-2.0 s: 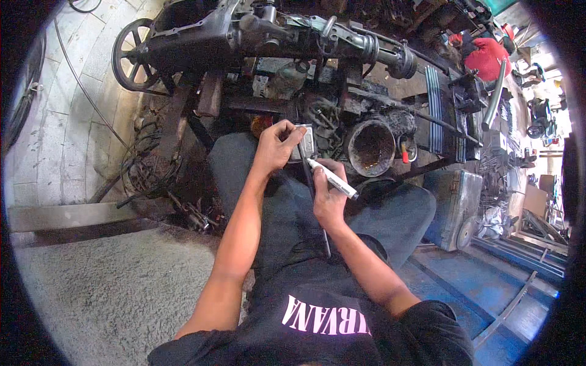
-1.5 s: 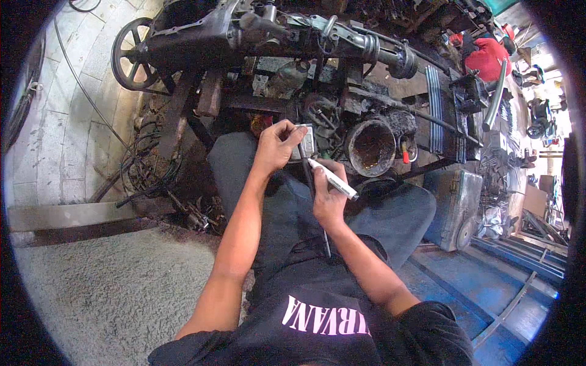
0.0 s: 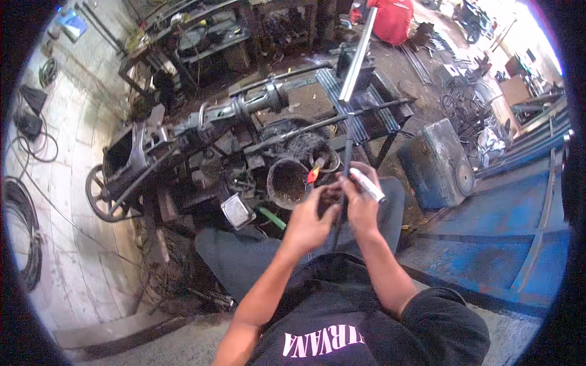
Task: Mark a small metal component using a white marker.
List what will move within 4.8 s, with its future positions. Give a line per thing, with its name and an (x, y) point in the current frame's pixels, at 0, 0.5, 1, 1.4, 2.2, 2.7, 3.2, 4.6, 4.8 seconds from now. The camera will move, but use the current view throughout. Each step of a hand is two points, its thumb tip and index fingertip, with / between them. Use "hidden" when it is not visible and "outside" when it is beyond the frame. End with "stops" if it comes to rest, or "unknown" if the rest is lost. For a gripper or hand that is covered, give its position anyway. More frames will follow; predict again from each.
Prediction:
white marker: (367, 185) (412, 175) (414, 186) (414, 168) (406, 153) (403, 146) (403, 146) (352, 148) (349, 149)
dark steel rod: (344, 181) (387, 159) (396, 148) (393, 125) (382, 107) (376, 102) (376, 102) hidden hidden
left hand: (335, 206)/(328, 186) (389, 179)/(385, 175) (393, 149)/(391, 148) (388, 129)/(377, 126) (382, 130)/(366, 119) (381, 129)/(367, 119) unknown
right hand: (342, 178)/(349, 166) (403, 167)/(405, 160) (405, 175)/(414, 166) (407, 156)/(415, 152) (397, 142)/(403, 139) (392, 132)/(397, 133) (395, 133)/(401, 134) (357, 142)/(355, 130) (355, 142)/(355, 132)

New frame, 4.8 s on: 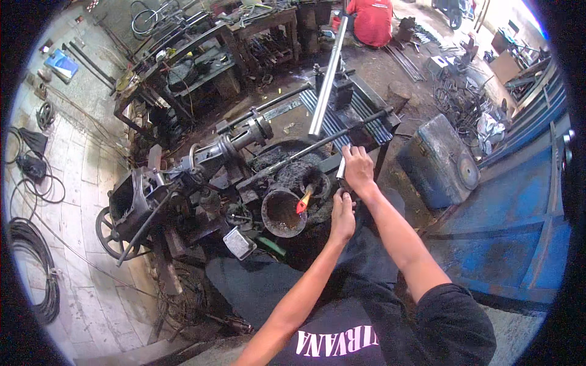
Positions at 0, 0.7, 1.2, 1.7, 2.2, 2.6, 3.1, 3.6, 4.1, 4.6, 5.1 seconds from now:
white marker: (342, 167) (347, 161) (396, 225) (391, 216) (282, 251) (279, 255) stops
dark steel rod: hidden (338, 143) (362, 181) (334, 226) (275, 268) stops
small silver metal pin: hidden hidden hidden hidden hidden hidden hidden (231, 227) (244, 237) stops
left hand: (345, 193)/(343, 188) (335, 194)/(337, 189) (350, 167)/(359, 169) (344, 242)/(342, 234) (282, 267)/(279, 263) (230, 241)/(227, 235) (241, 210)/(236, 209) (223, 224)/(221, 222) (238, 237)/(236, 233) stops
right hand: (347, 159)/(345, 149) (352, 163)/(351, 150) (387, 222)/(388, 212) (377, 207)/(373, 197) (271, 257)/(265, 239) (270, 260)/(265, 243) (268, 260)/(263, 247) stops

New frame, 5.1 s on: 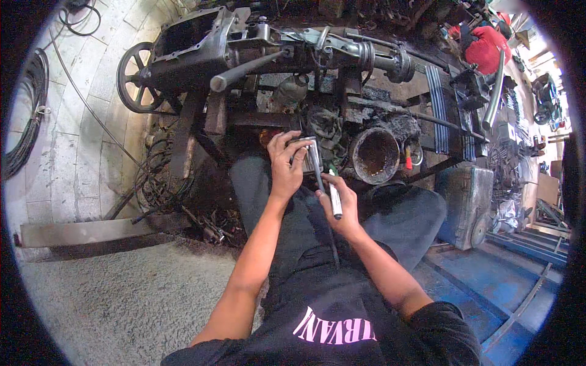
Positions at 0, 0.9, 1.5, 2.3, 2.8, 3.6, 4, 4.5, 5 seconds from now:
white marker: (335, 196) (344, 189) (343, 191) (337, 191) (342, 189) (343, 189) (340, 190) (337, 210) (341, 195)
small silver metal pin: (311, 153) (312, 155) (311, 154) (312, 155) (312, 154) (301, 137) (312, 149) (317, 161) (315, 162)
left hand: (304, 151)/(308, 143) (305, 147)/(308, 143) (306, 146)/(308, 144) (307, 146)/(308, 143) (307, 146)/(309, 143) (298, 128)/(299, 128) (314, 118)/(305, 115) (316, 147)/(313, 149) (311, 149)/(316, 153)
right hand: (319, 193)/(324, 176) (331, 181)/(336, 164) (332, 182)/(331, 174) (322, 182)/(324, 174) (324, 182)/(327, 175) (328, 180)/(332, 172) (326, 181)/(328, 173) (324, 195)/(329, 181) (325, 186)/(327, 177)

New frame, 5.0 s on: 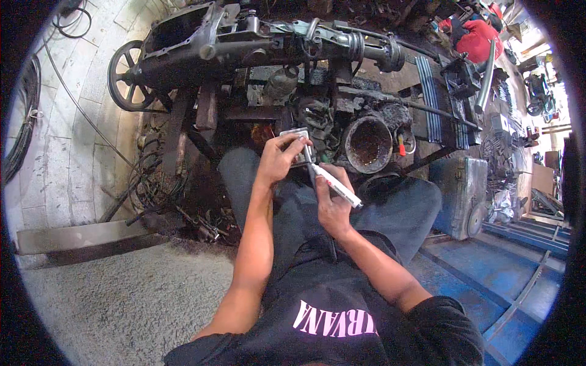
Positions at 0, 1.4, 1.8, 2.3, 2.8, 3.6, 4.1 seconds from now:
left hand: (304, 141)/(309, 144) (298, 140)/(304, 134) (300, 141)/(304, 135) (295, 140)/(304, 133) (301, 140)/(302, 137) stops

